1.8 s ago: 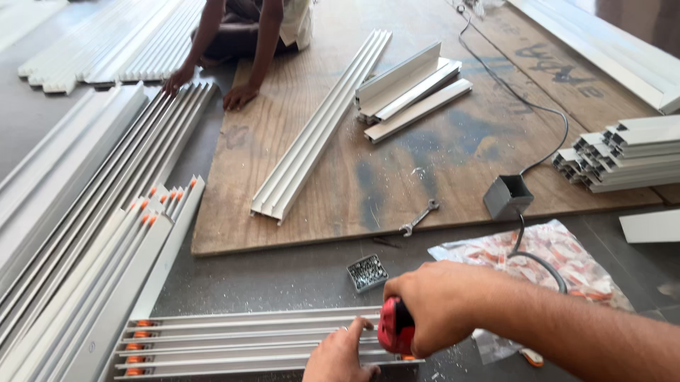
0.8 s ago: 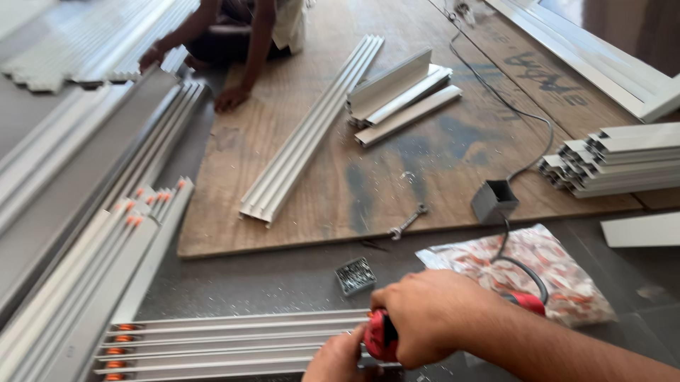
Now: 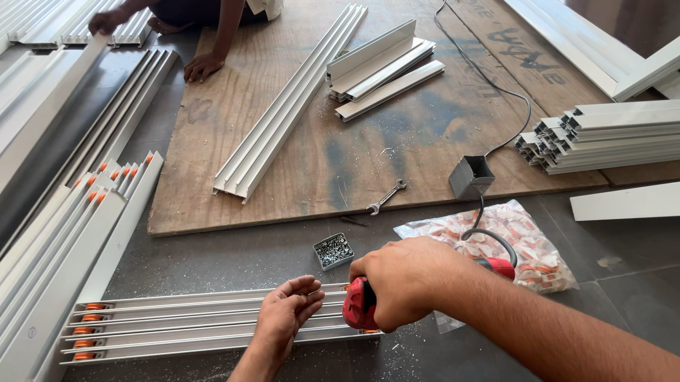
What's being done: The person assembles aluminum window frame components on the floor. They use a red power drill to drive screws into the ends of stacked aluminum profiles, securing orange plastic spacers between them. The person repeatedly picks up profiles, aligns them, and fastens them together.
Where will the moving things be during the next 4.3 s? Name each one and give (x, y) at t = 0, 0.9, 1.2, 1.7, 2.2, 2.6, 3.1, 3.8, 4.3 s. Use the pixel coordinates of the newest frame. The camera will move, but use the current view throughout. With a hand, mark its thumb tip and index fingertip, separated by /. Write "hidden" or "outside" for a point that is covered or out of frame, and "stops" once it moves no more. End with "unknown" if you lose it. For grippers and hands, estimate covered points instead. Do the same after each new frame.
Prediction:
red power drill: (361, 303) (397, 316) (396, 311) (407, 301) (415, 315) (457, 285) (440, 281) (385, 283) (370, 283)
left hand: (302, 296)/(311, 281) (303, 293)/(314, 291) (313, 292)/(321, 290) (296, 281)/(308, 282) (304, 283)/(312, 290) (314, 277)/(300, 273) (315, 289)/(284, 296) stops
right hand: (394, 323)/(365, 285) (435, 338)/(383, 295) (433, 339)/(386, 296) (425, 327)/(415, 275) (433, 351)/(420, 293) (485, 313)/(474, 274) (460, 305)/(447, 258) (403, 316)/(381, 260) (395, 313)/(372, 265)

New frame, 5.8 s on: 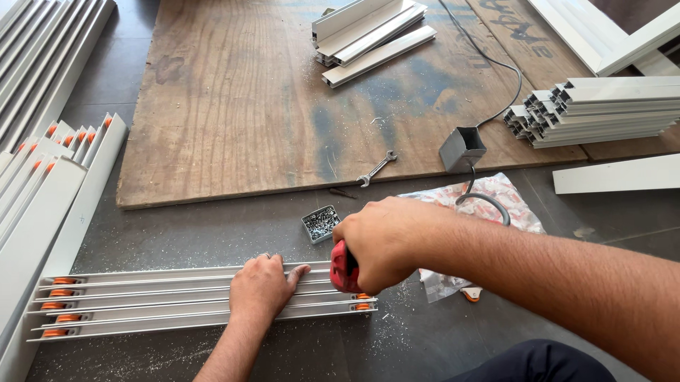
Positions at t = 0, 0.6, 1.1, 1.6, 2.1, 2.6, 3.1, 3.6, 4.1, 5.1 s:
red power drill: (346, 265) (356, 269) (357, 269) (405, 253) (402, 278) (399, 282) (428, 259) (411, 241) (386, 243) (359, 246)
left hand: (308, 268)/(274, 275) (308, 267)/(273, 273) (290, 257)/(278, 256) (269, 254)/(276, 246) (280, 252)/(292, 248) (284, 256)/(293, 253) (315, 249)/(288, 233) (320, 317)/(321, 253) stops
right hand: (371, 282)/(361, 256) (395, 287)/(358, 255) (393, 291)/(360, 257) (433, 287)/(398, 226) (415, 305)/(398, 256) (413, 312)/(398, 258) (446, 291)/(437, 241) (429, 270)/(405, 217) (406, 272)/(381, 225) (392, 263)/(360, 231)

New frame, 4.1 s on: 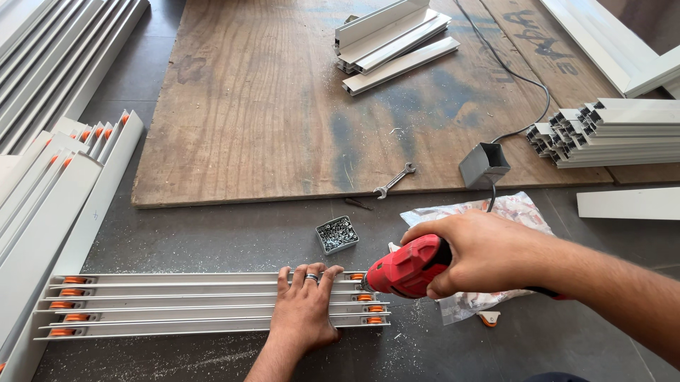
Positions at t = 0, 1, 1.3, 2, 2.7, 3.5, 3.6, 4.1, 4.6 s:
red power drill: (410, 267) (380, 268) (372, 284) (458, 265) (435, 273) (434, 289) (439, 284) (417, 247) (396, 248)
stack of aluminum profiles with orange rollers: (215, 303) (216, 305) (217, 305) (232, 300) (232, 300) (232, 300) (232, 300) (229, 297) (222, 298)
left hand: (334, 335)/(335, 265) (332, 335)/(335, 266) (333, 334)/(335, 266) (341, 246)/(337, 231) (335, 227)/(333, 224) (328, 255)/(331, 250) (331, 262)/(336, 257) (356, 305)/(357, 264) (356, 304)/(353, 267)
right hand: (432, 302)/(405, 247) (418, 291)/(382, 252) (413, 292)/(371, 276) (479, 273)/(467, 253) (460, 283)/(446, 269) (460, 305)/(445, 275) (463, 304)/(454, 274) (435, 273)/(418, 221) (417, 276)/(397, 227)

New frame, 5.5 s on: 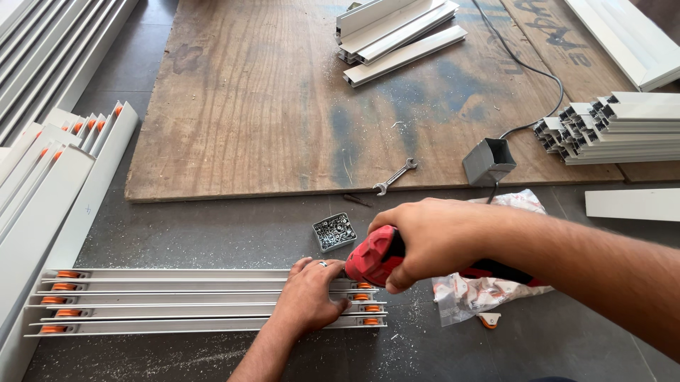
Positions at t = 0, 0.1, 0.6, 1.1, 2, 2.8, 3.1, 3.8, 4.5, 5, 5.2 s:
red power drill: (376, 256) (371, 252) (362, 255) (364, 257) (479, 260) (486, 259) stops
stack of aluminum profiles with orange rollers: (208, 301) (208, 301) (206, 303) (210, 297) (226, 301) (246, 283) (239, 286) (251, 240) (177, 226) (161, 197) (154, 185)
left hand: (347, 304)/(345, 266) (347, 305)/(344, 267) (345, 305)/(341, 269) (344, 303)/(342, 268) (284, 344)/(307, 271) (234, 328)/(226, 265) (232, 291)/(166, 308) (234, 266)/(202, 263) (154, 300)/(81, 263) unknown
right hand: (394, 293)/(378, 241) (392, 291)/(374, 243) (396, 287)/(359, 240) (396, 286)/(357, 244) (471, 301)/(487, 256) (333, 323)/(330, 300) (329, 344)/(331, 314) (278, 340)/(286, 299) (222, 313)/(227, 279) (355, 224)/(367, 207) (385, 183)/(398, 167)

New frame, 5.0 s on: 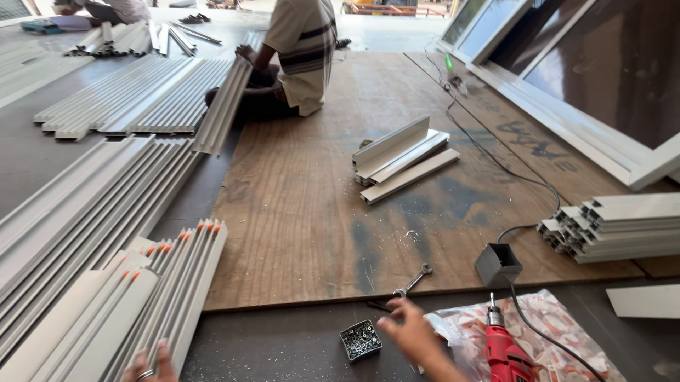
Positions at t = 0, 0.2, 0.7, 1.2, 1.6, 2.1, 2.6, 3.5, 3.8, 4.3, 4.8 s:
short white aluminum profile: (390, 141) (390, 141) (390, 141) (390, 141) (390, 141) (396, 139) (389, 170) (371, 202) (347, 244) stops
short white aluminum profile: (393, 154) (393, 154) (393, 154) (400, 145) (376, 173) (379, 186) (384, 187) (384, 218) (360, 269) stops
short white aluminum profile: hidden hidden hidden hidden (419, 200) (425, 213) (425, 213) (444, 163) (422, 190) stops
short white aluminum profile: (409, 157) (409, 157) (409, 157) (409, 157) (426, 184) (442, 213) (442, 213) (408, 239) (404, 231) (363, 287) (330, 353)
short white aluminum profile: hidden hidden hidden hidden hidden hidden hidden (444, 198) (443, 212) (426, 257) (426, 257)
short white aluminum profile: hidden hidden hidden hidden (436, 197) (452, 200) (452, 200) (473, 180) (470, 194) stops
short white aluminum profile: (410, 175) (410, 175) (410, 175) (410, 175) (410, 175) (410, 175) (410, 175) (472, 207) (475, 220) stops
right hand: (380, 323)/(391, 304) (405, 280)/(417, 263) (382, 227)/(396, 204) (373, 199)/(381, 176) (330, 234)/(341, 216) (360, 184)/(370, 163) (345, 221)/(358, 210) (376, 246)/(388, 229) (399, 280)/(409, 269) (375, 325)/(375, 326) outside

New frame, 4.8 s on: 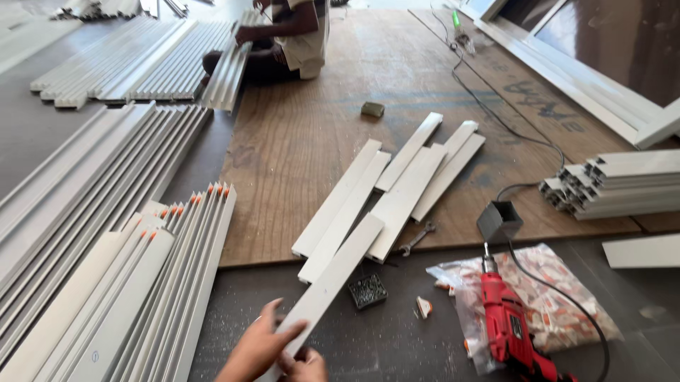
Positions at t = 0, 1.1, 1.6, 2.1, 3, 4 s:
short white aluminum profile: (321, 297) (284, 292) (326, 346) (318, 339) (312, 334) (316, 339)
short white aluminum profile: (402, 196) (416, 195) (434, 191) (377, 241) (322, 341) (322, 339)
short white aluminum profile: (409, 204) (409, 204) (409, 204) (409, 204) (409, 204) (389, 199)
left hand: (303, 327)/(275, 305) (268, 313)/(261, 296) (303, 365)/(302, 345) (348, 300)/(328, 273) (293, 364)/(296, 331) (315, 370)/(306, 328)
right hand: (285, 345)/(291, 337) (412, 242)/(409, 244) (437, 243)/(432, 243) (323, 328)/(319, 314) (426, 308)/(424, 320) (387, 242)/(393, 254)

